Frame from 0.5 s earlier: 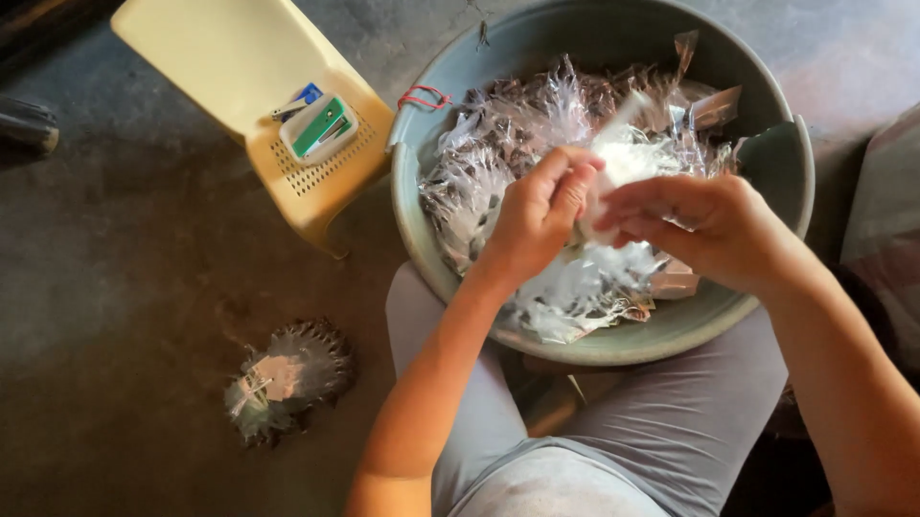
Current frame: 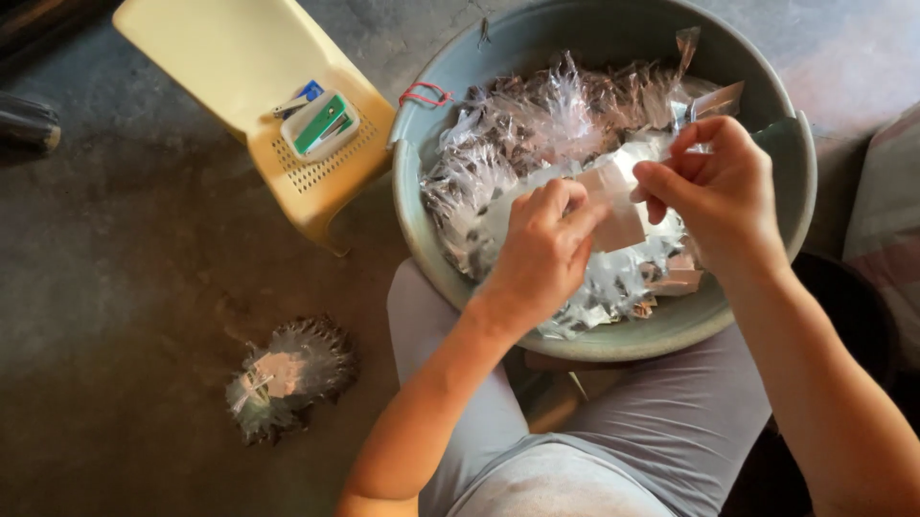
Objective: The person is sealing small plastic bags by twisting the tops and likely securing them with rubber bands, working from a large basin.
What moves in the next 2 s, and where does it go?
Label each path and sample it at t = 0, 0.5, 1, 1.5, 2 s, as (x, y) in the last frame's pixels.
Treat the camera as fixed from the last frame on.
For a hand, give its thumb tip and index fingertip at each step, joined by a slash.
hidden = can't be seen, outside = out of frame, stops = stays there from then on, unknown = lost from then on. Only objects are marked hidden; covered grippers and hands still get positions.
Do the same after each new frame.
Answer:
small clear plastic bag with card: (614, 210) (595, 229) (582, 216) (600, 206) (595, 203)
left hand: (583, 229)/(610, 206) (579, 215)/(583, 224) (590, 209)/(588, 204) (594, 220)/(600, 207) (593, 221)/(596, 210)
right hand: (639, 169)/(677, 158) (613, 221)/(596, 211) (607, 231)/(594, 235) (615, 206)/(614, 213) (606, 226)/(600, 223)

